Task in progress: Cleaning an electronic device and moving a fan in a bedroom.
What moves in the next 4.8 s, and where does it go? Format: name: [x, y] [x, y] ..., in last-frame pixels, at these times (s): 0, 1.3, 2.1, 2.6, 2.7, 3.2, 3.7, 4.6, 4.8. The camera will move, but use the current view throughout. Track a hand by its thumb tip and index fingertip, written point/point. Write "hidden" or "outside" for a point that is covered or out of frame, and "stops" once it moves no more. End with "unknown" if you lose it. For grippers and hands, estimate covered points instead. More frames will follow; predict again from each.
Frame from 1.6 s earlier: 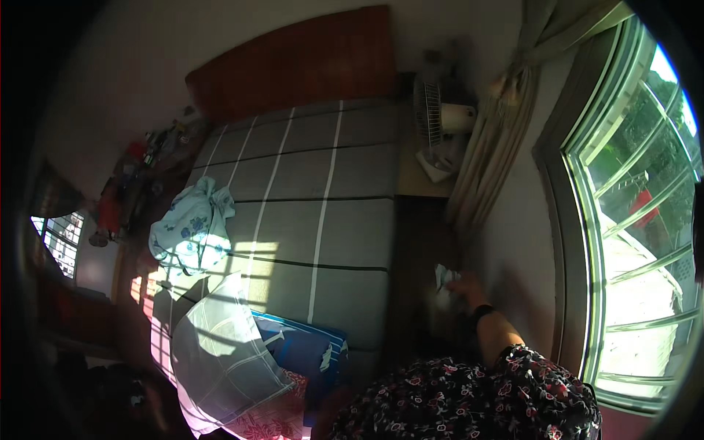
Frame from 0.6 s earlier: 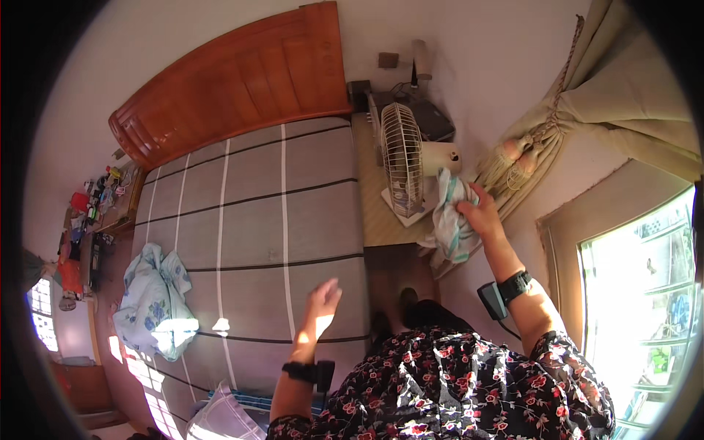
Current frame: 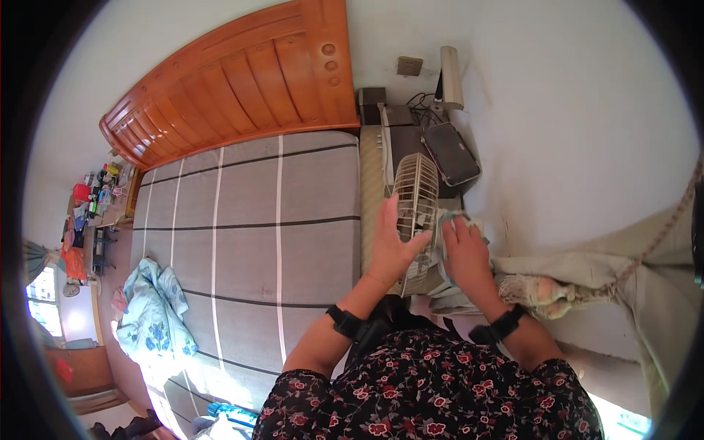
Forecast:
white and teal striped cloth: [453, 236] [468, 283] hidden hidden hidden hidden hidden [439, 319] [434, 333]
left hand: [425, 235]/[392, 197] [380, 228]/[379, 223] [400, 195]/[403, 193] [401, 187]/[408, 183] [402, 183]/[404, 175] [381, 149]/[386, 145] [417, 104]/[424, 106] [442, 311]/[446, 309] [422, 321]/[423, 315]
right hand: [454, 250]/[450, 226] [476, 260]/[476, 253] unknown

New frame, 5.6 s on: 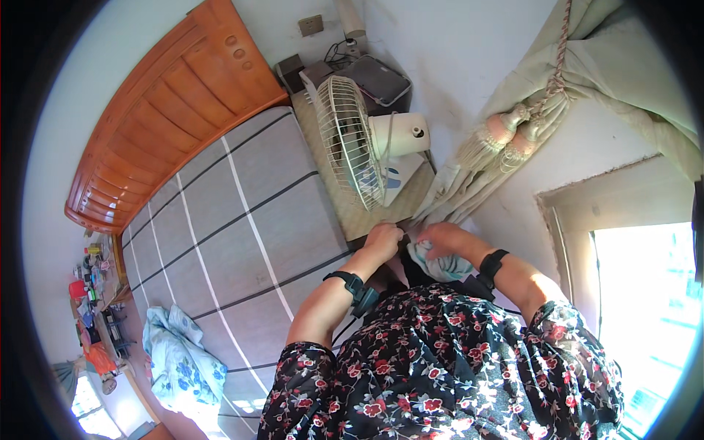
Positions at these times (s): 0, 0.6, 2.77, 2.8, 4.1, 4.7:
white and teal striped cloth: [440, 262] [393, 241] [366, 233] [367, 233] [348, 235] [366, 242]
cream table fan: [363, 143] [363, 143] [363, 143] [363, 143] [363, 143] [403, 159]
left hand: [397, 240]/[398, 241] [392, 223]/[395, 210] [352, 231]/[358, 198] [352, 231]/[358, 198] [328, 226]/[333, 189] [340, 224]/[348, 200]
right hand: [431, 256]/[420, 241] [406, 203]/[406, 205] [416, 125]/[414, 125] [419, 128]/[416, 128] [427, 163]/[429, 155] [428, 182]/[429, 178]

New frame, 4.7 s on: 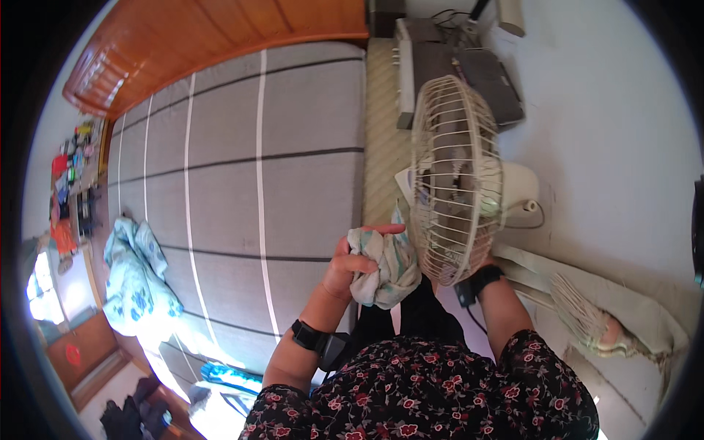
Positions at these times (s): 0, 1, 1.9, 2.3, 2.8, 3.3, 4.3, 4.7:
white and teal striped cloth: [385, 266] [374, 242] [469, 196] [427, 233] stops
cream table fan: [464, 185] [514, 190] [571, 44] [550, 28] hidden hidden [293, 55] [248, 91]
left hand: [376, 266]/[397, 233] [335, 241]/[346, 230] [451, 185]/[459, 169] [451, 180]/[458, 150] [387, 209]/[405, 192] [392, 238]/[405, 226] [314, 280]/[316, 268] [308, 308]/[311, 301]
right hand: [470, 213]/[472, 207] [519, 218]/[519, 212] [561, 43]/[540, 29] [550, 1]/outside unknown

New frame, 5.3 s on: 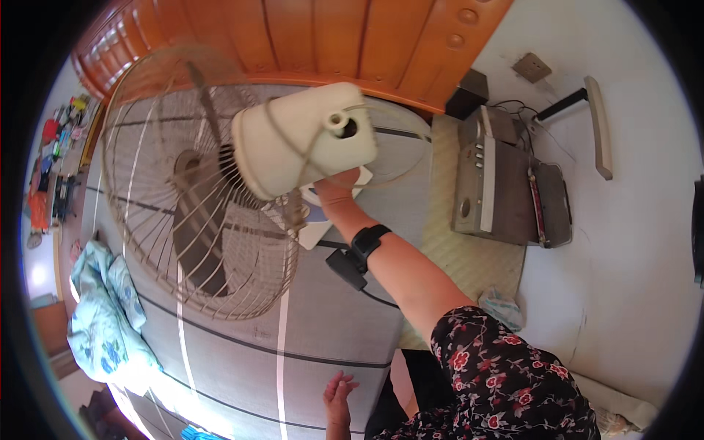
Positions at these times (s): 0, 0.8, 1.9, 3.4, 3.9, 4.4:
white and teal striped cloth: [500, 309] [500, 309] [500, 309] [481, 319] [563, 276] [521, 191]
flat dark zippered speaker case: [552, 205] [552, 205] [534, 225] [421, 318] [449, 318] [449, 318]
left hand: [342, 381]/[342, 372] [359, 332]/[360, 322] [395, 313]/[393, 303] [393, 304]/[388, 294] [422, 267]/[418, 257] [465, 211]/[452, 194]
right hand: [313, 153]/[319, 141] [549, 260]/[541, 261] [549, 262]/[539, 251] [496, 325]/[495, 328] [580, 274]/[577, 273] [497, 160]/[503, 148]

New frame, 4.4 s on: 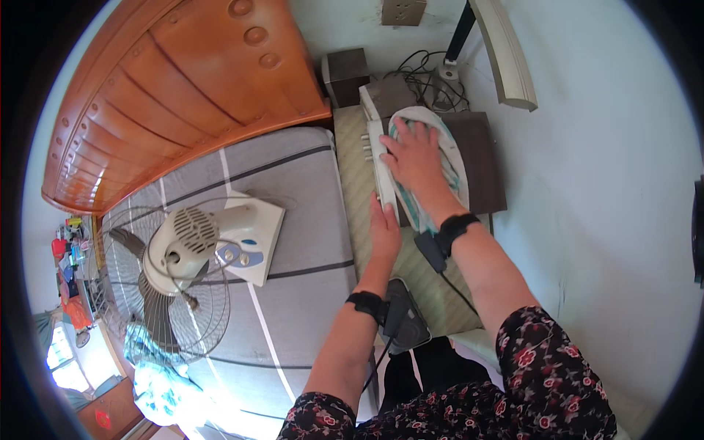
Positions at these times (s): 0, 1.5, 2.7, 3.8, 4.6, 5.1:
white and teal striped cloth: [431, 167] [438, 204] [428, 215] [444, 177] [455, 196] [452, 201]
left hand: [391, 204]/[376, 190] [410, 159]/[410, 157] [407, 172]/[403, 172] [375, 182]/[375, 172] stops
right hand: [394, 144]/[396, 126] [406, 232]/[398, 209] [425, 174]/[432, 170] [416, 141]/[419, 123] [486, 143]/[495, 133] [446, 175]/[443, 154]

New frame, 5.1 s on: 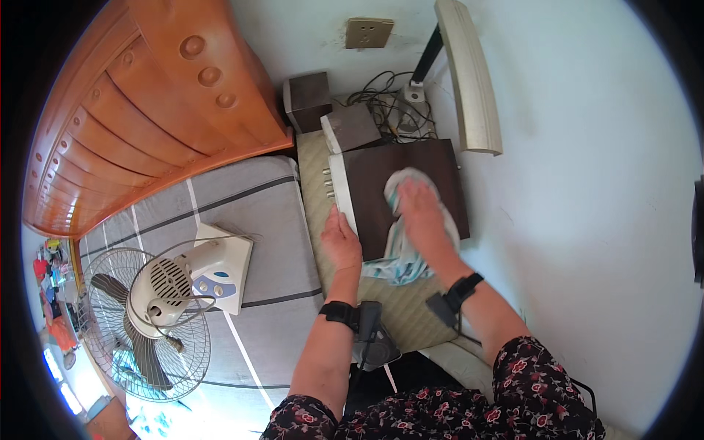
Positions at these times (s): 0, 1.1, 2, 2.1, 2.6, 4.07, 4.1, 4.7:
white and teal striped cloth: [416, 229] [414, 226] [405, 201] [408, 197] [425, 262] [447, 286] [447, 289] [439, 285]
brown subwoofer with silver control panel: [398, 200] [398, 200] [398, 200] [398, 200] [406, 202] [411, 230] [410, 233] [404, 253]
left hand: [342, 213]/[337, 205] [327, 220]/[329, 211] [333, 217]/[330, 210] [333, 216]/[329, 209] [337, 213]/[335, 207] [355, 257]/[351, 246] [355, 259]/[352, 249] [348, 279]/[346, 268]
right hand: [410, 203]/[407, 183] [388, 245]/[375, 228] [369, 184]/[360, 167] [392, 163]/[390, 147] [450, 237]/[466, 223] [481, 267]/[480, 259] [479, 270]/[479, 263] [447, 274]/[450, 264]

